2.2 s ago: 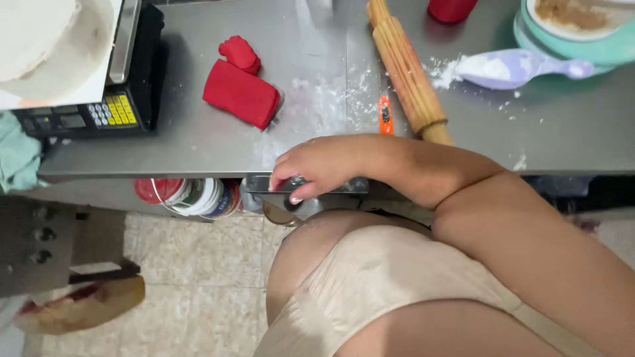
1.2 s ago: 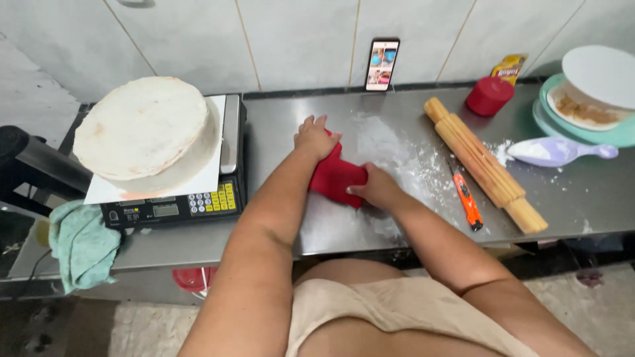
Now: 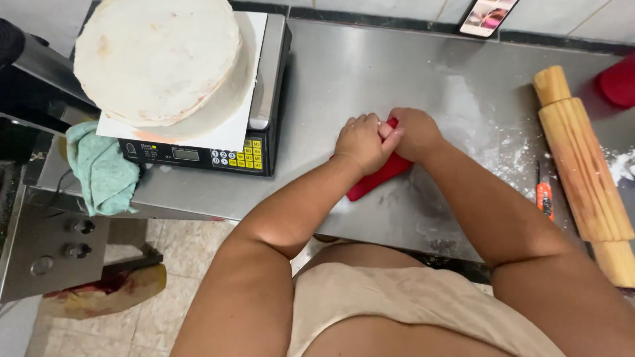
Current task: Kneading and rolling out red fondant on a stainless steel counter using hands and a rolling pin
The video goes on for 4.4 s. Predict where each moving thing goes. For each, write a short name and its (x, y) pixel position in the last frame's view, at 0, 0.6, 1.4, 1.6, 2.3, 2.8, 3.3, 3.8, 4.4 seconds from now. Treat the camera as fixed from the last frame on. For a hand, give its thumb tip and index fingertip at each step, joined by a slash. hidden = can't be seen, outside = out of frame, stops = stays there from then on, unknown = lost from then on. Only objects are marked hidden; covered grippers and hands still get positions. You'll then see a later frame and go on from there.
large red fondant piece: (380, 169) (380, 166) (366, 195) (362, 176) (351, 155) (356, 173) (368, 175) (355, 146) (352, 150)
left hand: (400, 134)/(377, 134) (396, 127)/(374, 128) (389, 187)/(395, 138) (396, 209)/(396, 139) (357, 110)/(365, 104) (366, 133)/(363, 119) (418, 185)/(400, 133) (401, 179)/(393, 116) (379, 116)/(371, 114)
right hand: (387, 134)/(390, 130) (387, 122)/(391, 115) (361, 217)/(379, 164) (354, 198)/(374, 161) (342, 148)/(358, 123) (365, 135)/(365, 127) (380, 197)/(396, 144) (376, 150)/(381, 137) (371, 121)/(377, 136)

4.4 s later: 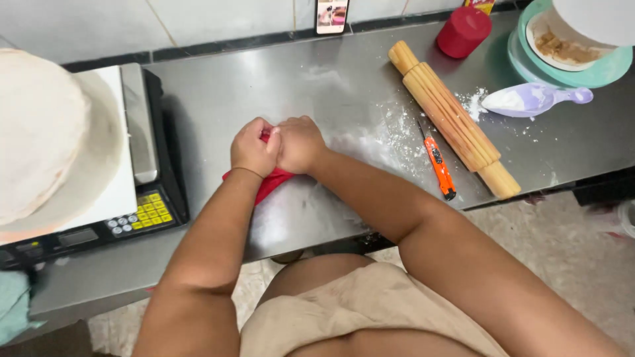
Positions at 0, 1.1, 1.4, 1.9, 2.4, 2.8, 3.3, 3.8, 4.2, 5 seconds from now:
large red fondant piece: (264, 173) (265, 166) (276, 161) (286, 198) (277, 169) (263, 143) (275, 146) (305, 174) (290, 195) (293, 162)
left hand: (280, 132)/(272, 132) (293, 153)/(274, 146) (277, 119)/(262, 120) (292, 184)/(288, 173) (313, 191)/(279, 165) (296, 129)/(274, 135) (283, 132)/(267, 137) (304, 217)/(281, 172) (311, 209)/(280, 181) (308, 204)/(279, 174)
right hand: (270, 140)/(283, 150) (284, 180)/(285, 157) (274, 161)/(282, 142) (298, 222)/(298, 179) (286, 180)/(291, 163) (271, 149)/(284, 139) (276, 156)/(287, 137) (318, 139)/(329, 133) (258, 182)/(269, 169) (266, 116)/(284, 124)

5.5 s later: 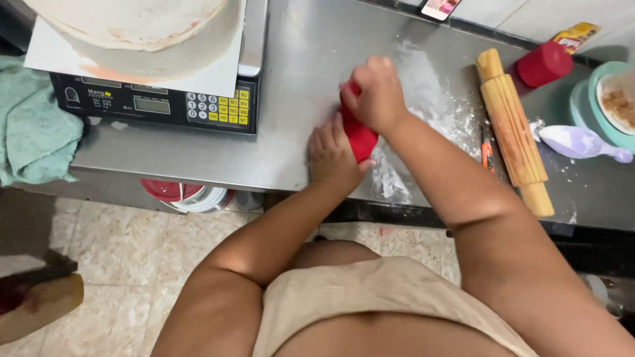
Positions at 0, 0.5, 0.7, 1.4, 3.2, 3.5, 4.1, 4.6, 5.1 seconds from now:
large red fondant piece: (358, 129) (353, 136) (358, 123) (356, 107) (375, 138) (396, 150) (373, 110) (387, 99) (383, 174)
left hand: (369, 162)/(338, 114) (362, 171)/(343, 132) (360, 166)/(351, 144) (362, 169)/(350, 142) (404, 91)/(410, 71) (415, 109)/(421, 86) (366, 141)/(375, 108) (388, 143)/(390, 128) (401, 166)/(398, 142)
right hand: (345, 89)/(359, 91) (328, 114)/(350, 95) (339, 93)/(353, 91) (353, 32)/(361, 48) (377, 87)/(385, 58) (407, 88)/(420, 66) (386, 81)/(394, 57) (393, 57)/(399, 55) (399, 158)/(420, 112)

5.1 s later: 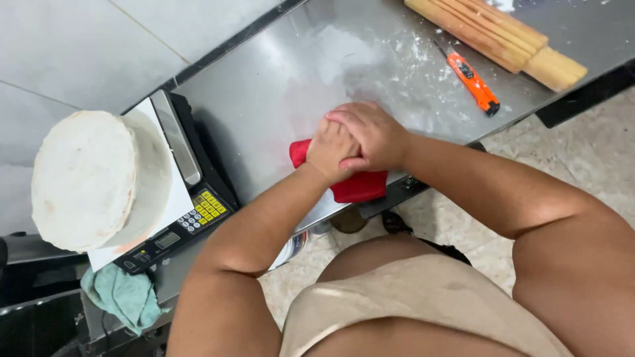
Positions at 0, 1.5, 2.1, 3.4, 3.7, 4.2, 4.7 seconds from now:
large red fondant piece: (347, 175) (306, 159) (314, 148) (294, 171) (290, 165) (296, 137) (290, 163)
left hand: (368, 148)/(354, 127) (318, 176)/(307, 157) (305, 192)/(306, 173) (336, 202)/(338, 191) (313, 198)/(309, 176) (327, 199)/(312, 169) (340, 204)/(316, 172)
right hand: (336, 165)/(328, 109) (301, 122)/(302, 120) (294, 85)/(289, 68) (265, 187)/(289, 165) (258, 146)/(274, 135) (258, 80)/(258, 66) (270, 161)/(273, 136)

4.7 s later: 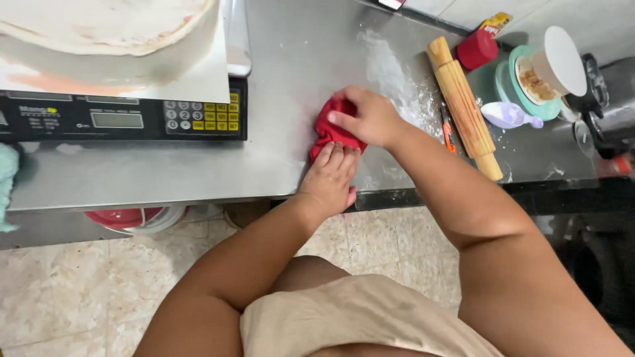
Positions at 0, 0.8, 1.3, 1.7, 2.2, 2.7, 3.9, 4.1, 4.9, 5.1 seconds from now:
large red fondant piece: (335, 129) (332, 129) (325, 121) (355, 122) (351, 137) (345, 124) (350, 168) (367, 151) (351, 117) (355, 97)
left hand: (354, 191)/(355, 151) (347, 169)/(354, 148) (347, 184)/(352, 149) (339, 150)/(335, 128) (393, 173)/(403, 132) (407, 127)/(383, 124) (393, 133)/(395, 98) (379, 174)/(381, 126) (371, 67)/(361, 68) (366, 46)/(357, 49)
right hand: (327, 114)/(332, 95) (285, 103)/(310, 105) (288, 57)/(301, 64) (328, 141)/(330, 109) (397, 173)/(397, 172) (407, 155)/(405, 158) (355, 145)/(363, 132) (335, 164)/(347, 133) (349, 84)/(353, 87) (355, 75)/(359, 81)

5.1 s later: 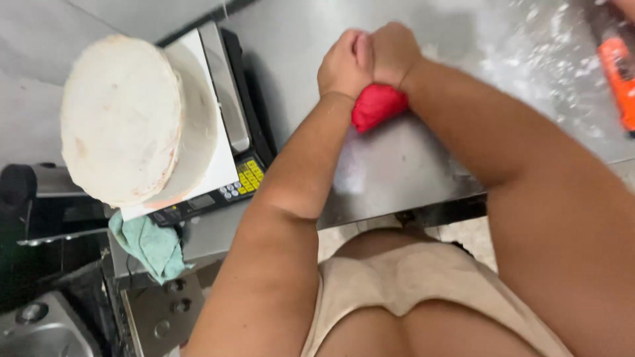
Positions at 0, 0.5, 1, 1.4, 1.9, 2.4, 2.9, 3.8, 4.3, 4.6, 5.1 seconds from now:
large red fondant piece: (377, 101) (390, 162) (366, 182) (363, 137) (375, 116) (383, 182) (391, 189) (390, 123) (422, 172) (377, 190) (394, 162)
left hand: (367, 38)/(367, 39) (381, 130)/(375, 89) (407, 232)/(381, 140) (392, 174)/(387, 111) (394, 137)/(384, 84) (394, 215)/(397, 163) (418, 235)/(389, 160) (422, 133)/(391, 103) (426, 190)/(396, 148) (404, 196)/(378, 171) (421, 188)/(375, 150)
right hand: (362, 81)/(372, 84) (385, 157)/(394, 135) (377, 190)/(382, 153) (387, 144)/(387, 116) (384, 111)/(386, 87) (399, 184)/(410, 139) (384, 196)/(402, 150) (400, 81)/(421, 94) (433, 135)/(451, 111) (355, 200)/(361, 168) (376, 104)/(389, 100)

